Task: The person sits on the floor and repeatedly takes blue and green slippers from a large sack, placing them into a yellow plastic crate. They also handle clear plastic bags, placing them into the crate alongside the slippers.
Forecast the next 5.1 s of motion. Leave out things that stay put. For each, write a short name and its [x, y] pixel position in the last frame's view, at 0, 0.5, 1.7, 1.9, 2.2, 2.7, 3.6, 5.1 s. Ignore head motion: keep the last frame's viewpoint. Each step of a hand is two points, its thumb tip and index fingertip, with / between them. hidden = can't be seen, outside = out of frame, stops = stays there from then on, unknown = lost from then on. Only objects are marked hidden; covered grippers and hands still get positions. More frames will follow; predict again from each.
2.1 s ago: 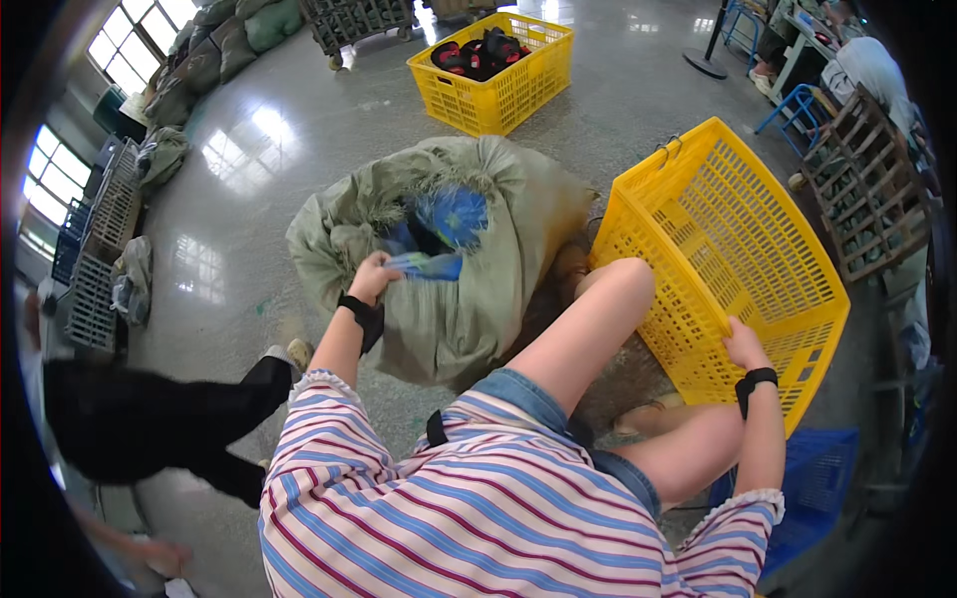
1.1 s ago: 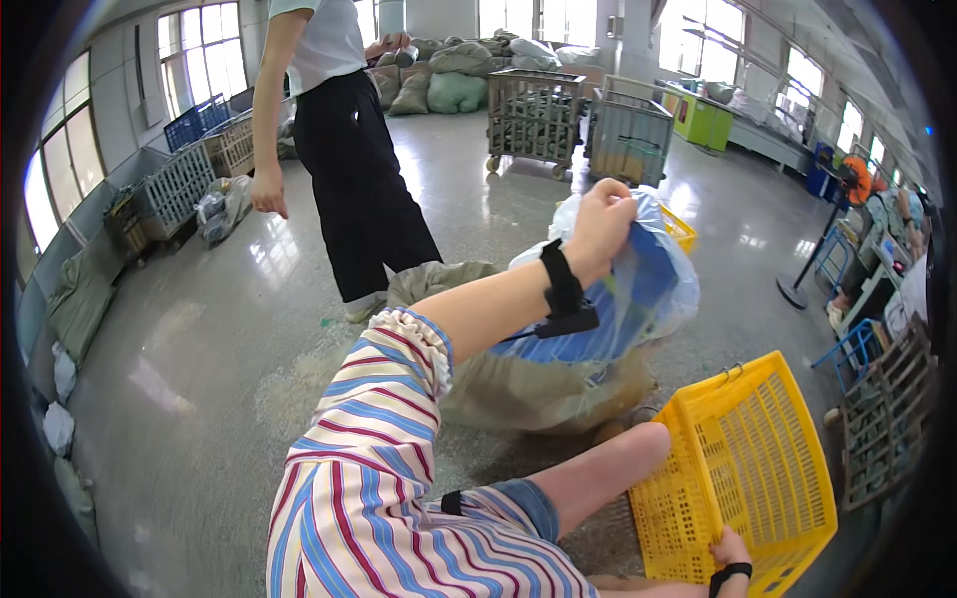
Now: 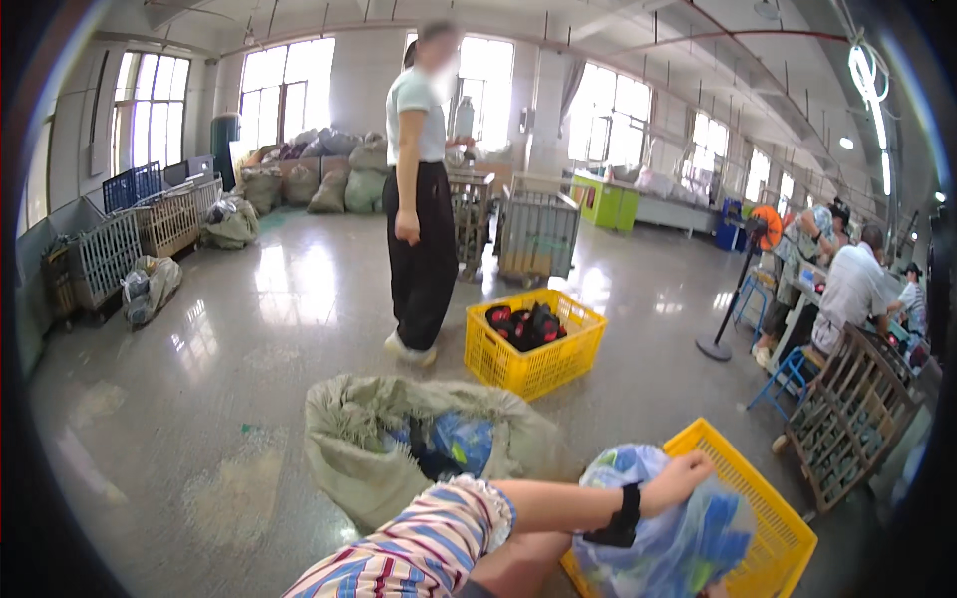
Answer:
yellow plastic crate: [725, 523] [718, 561] [718, 561] [718, 561] [718, 561] [718, 561] [718, 561] [691, 558]
clear plastic shoe bag: [658, 523] [659, 534] [664, 547] [675, 548] [736, 511] [729, 569] [632, 559] [684, 588]
left hand: [710, 473]/[709, 477] [628, 513]/[650, 477] [628, 561]/[655, 538] [674, 529]/[685, 513] [699, 469]/[707, 439] [648, 577]/[663, 561] [673, 527]/[682, 526] [610, 523]/[629, 505]
right hand: [700, 564]/[703, 555] [713, 564]/[699, 556] [687, 573]/[681, 567] [706, 561]/[704, 558] [828, 499]/[820, 496] [671, 536]/[669, 540] outside outside

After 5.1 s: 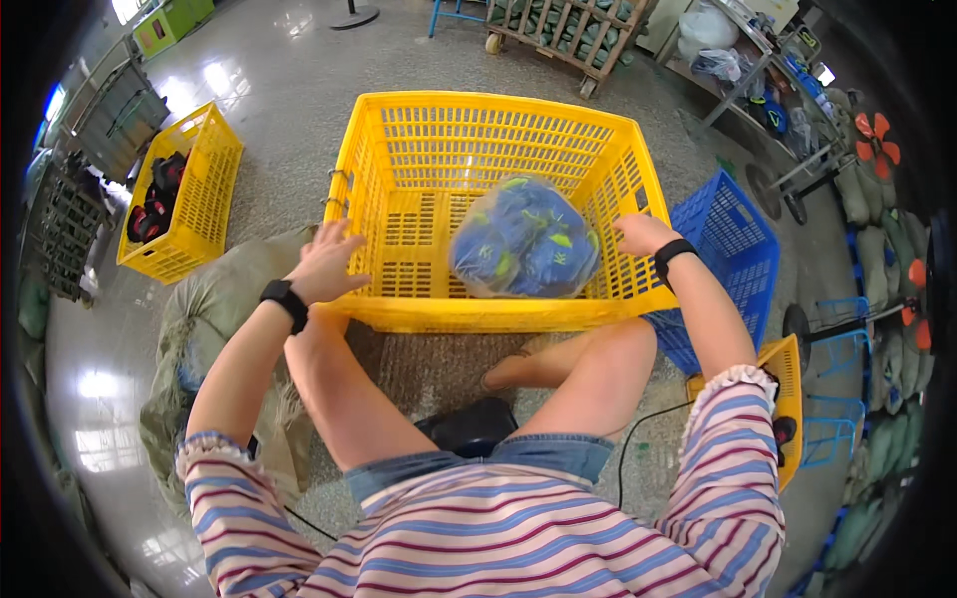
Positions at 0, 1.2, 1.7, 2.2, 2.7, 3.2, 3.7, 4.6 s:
yellow plastic crate: [493, 217] [500, 211] [498, 227] [498, 227] [481, 211] [481, 210] [494, 203] [479, 272]
clear plastic shoe bag: [523, 242] [519, 134] [500, 287] [493, 252] [488, 240] [487, 253] [473, 189] [520, 297]
left hand: [363, 282]/[360, 242] [391, 225]/[358, 172] [460, 293]/[440, 223] [445, 319]/[439, 266] [337, 268]/[316, 229] [332, 275]/[311, 232] [376, 242]/[355, 182] [484, 250]/[490, 247]
right hand: [623, 248]/[620, 232] [583, 148]/[595, 151] [554, 365]/[553, 361] [577, 282]/[580, 271] [519, 214]/[520, 186] [487, 226]/[499, 202] [544, 190]/[547, 193] [558, 357]/[563, 336]

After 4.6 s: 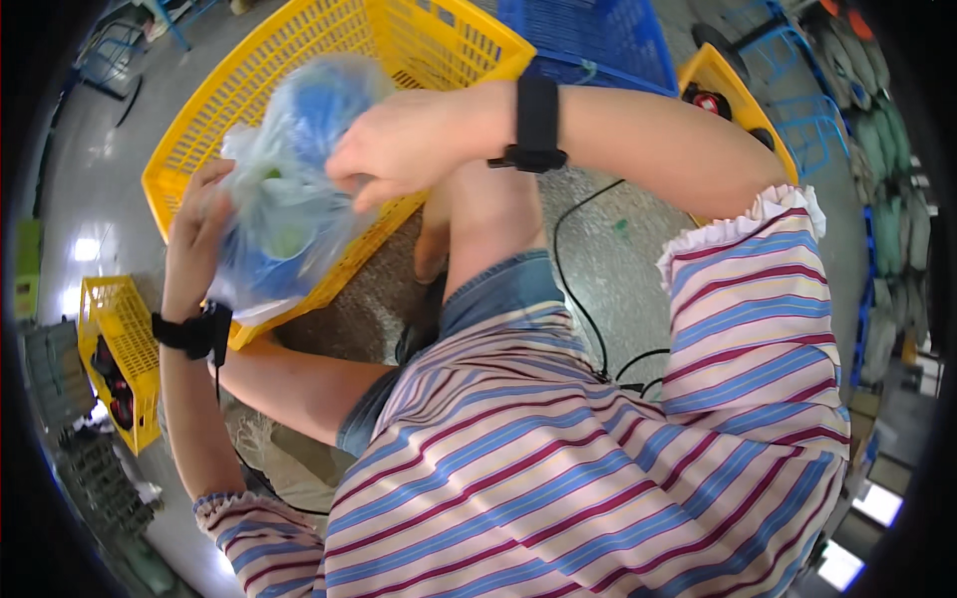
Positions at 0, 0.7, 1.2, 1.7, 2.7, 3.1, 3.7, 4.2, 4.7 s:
clear plastic shoe bag: [292, 187] [259, 237] [234, 201] [232, 199] [169, 87] [188, 148] [226, 174] [163, 81] [118, 111]
left hand: [221, 184]/[238, 174] [192, 193]/[225, 178] [195, 156]/[218, 150] [161, 192]/[165, 183] unknown
right hand: [369, 207]/[361, 184] [223, 200]/[213, 168] [200, 64]/[185, 40] [235, 102]/[227, 81] [175, 198]/[166, 203] outside/[144, 1] [250, 65]/[257, 53] unknown

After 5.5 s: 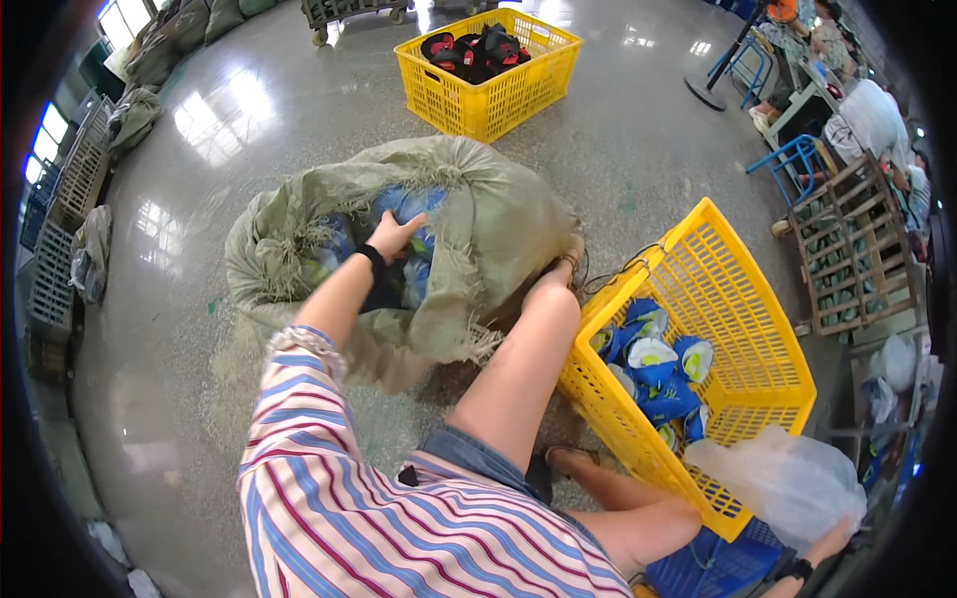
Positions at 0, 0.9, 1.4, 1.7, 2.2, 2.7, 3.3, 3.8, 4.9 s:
clear plastic shoe bag: [785, 481] [765, 497] [751, 478] [777, 518] [726, 521] [744, 509] [782, 516] [761, 486] hidden
clear plastic shoe bag: [407, 224] [387, 139] [852, 52] [825, 333] [756, 401] [731, 385] [729, 413] [720, 414] [838, 427]
left hand: [420, 225]/[387, 215] [371, 61]/[369, 67] unknown
right hand: [848, 507]/[846, 508] [819, 515]/[825, 502] [829, 477]/[837, 463] [822, 525]/[818, 528] [728, 479]/[741, 455] [791, 462]/[786, 467] [841, 466]/[835, 457] [791, 413]/[802, 406] unknown

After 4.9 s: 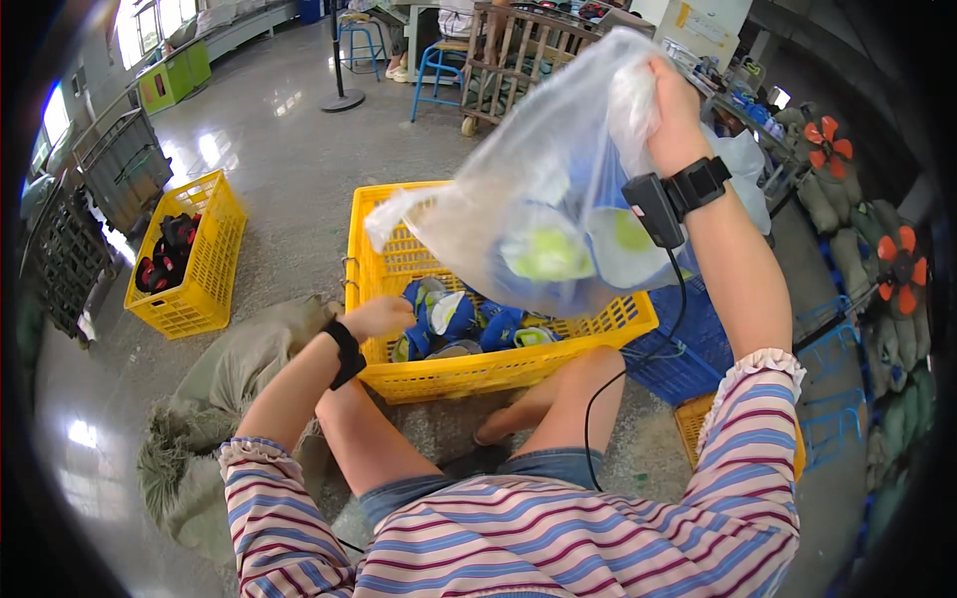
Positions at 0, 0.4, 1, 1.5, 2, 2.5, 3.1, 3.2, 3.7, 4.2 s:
large green woven sack: [232, 419] [232, 419] [232, 419] [232, 419] [232, 419] [232, 419] [242, 440] [245, 449] [248, 445] [253, 441]
clear plastic shoe bag: [733, 187] [696, 140] [604, 341] [632, 273] [584, 328] [621, 274] [603, 290] [594, 287] [576, 303] [572, 318]
clear plastic shoe bag: [553, 194] [532, 158] [491, 284] [503, 198] [492, 226] [588, 220] [552, 245] [534, 245] [525, 252] [519, 264]
left hand: [414, 319]/[411, 312] [467, 285]/[479, 279] [466, 232]/[475, 241] [504, 107]/[506, 91] [512, 157]/[521, 129] [175, 402]/[176, 391] [227, 537]/[211, 529] [224, 544]/[206, 545] [243, 513]/[220, 517] [239, 524]/[227, 527]
right hand: [649, 52]/[634, 49] [706, 43]/[680, 43] [567, 247]/[569, 200] [613, 131]/[635, 126] [526, 193]/[533, 113] [695, 171]/[705, 157] [640, 182]/[639, 169] [618, 184]/[616, 173] [598, 206]/[593, 188] [597, 236]/[592, 212]

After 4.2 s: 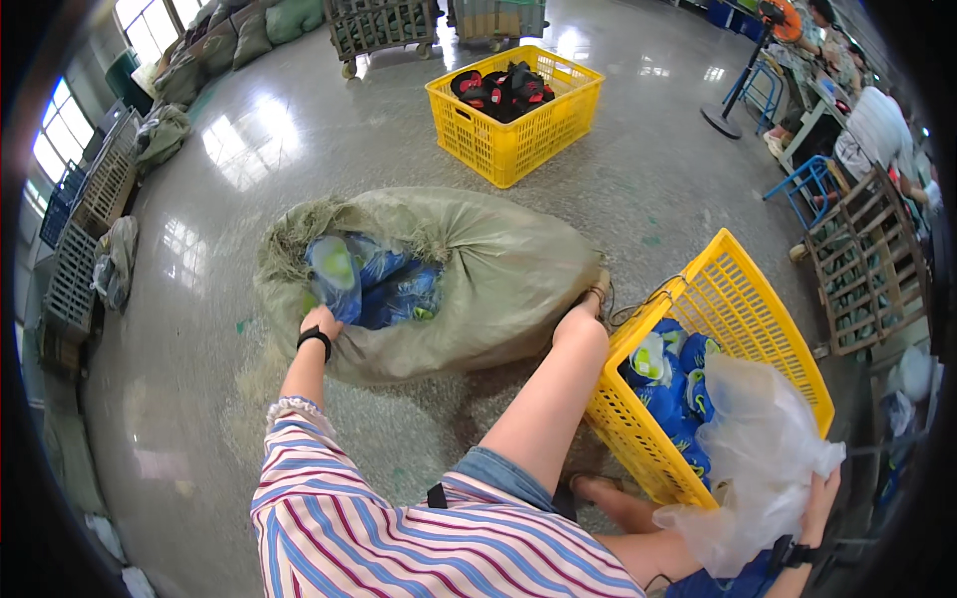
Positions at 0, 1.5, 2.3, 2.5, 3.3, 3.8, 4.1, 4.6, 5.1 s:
large green woven sack: [426, 284] [529, 328] stops
clear plastic shoe bag: [740, 501] [745, 557] [745, 543] [746, 539] [712, 566] [701, 557] [703, 559] [726, 536] [743, 525]
clear plastic shoe bag: [763, 426] [780, 550] [796, 519] [798, 513] [767, 561] [728, 559] [732, 560] [821, 479] [795, 491]
clear plastic shoe bag: [344, 277] [799, 472] [787, 459] [779, 462] [847, 452] [856, 485] [846, 467] [827, 450] [771, 449]
left hand: [340, 323]/[326, 313] [801, 379]/[793, 393] [831, 439]/[819, 445] [814, 403]/[806, 408] [788, 386]/[795, 379] [777, 473]/[849, 415] [760, 462]/[806, 396] [776, 409]/[811, 345] [735, 397]/[739, 373]
right hand: [816, 472]/[829, 451] [785, 502]/[795, 490] [781, 448]/[803, 433] [797, 433]/[809, 422] [856, 487]/[859, 481] [838, 457]/[836, 440] [842, 459]/[840, 442] [843, 444]/[844, 429] [829, 456]/[834, 443]

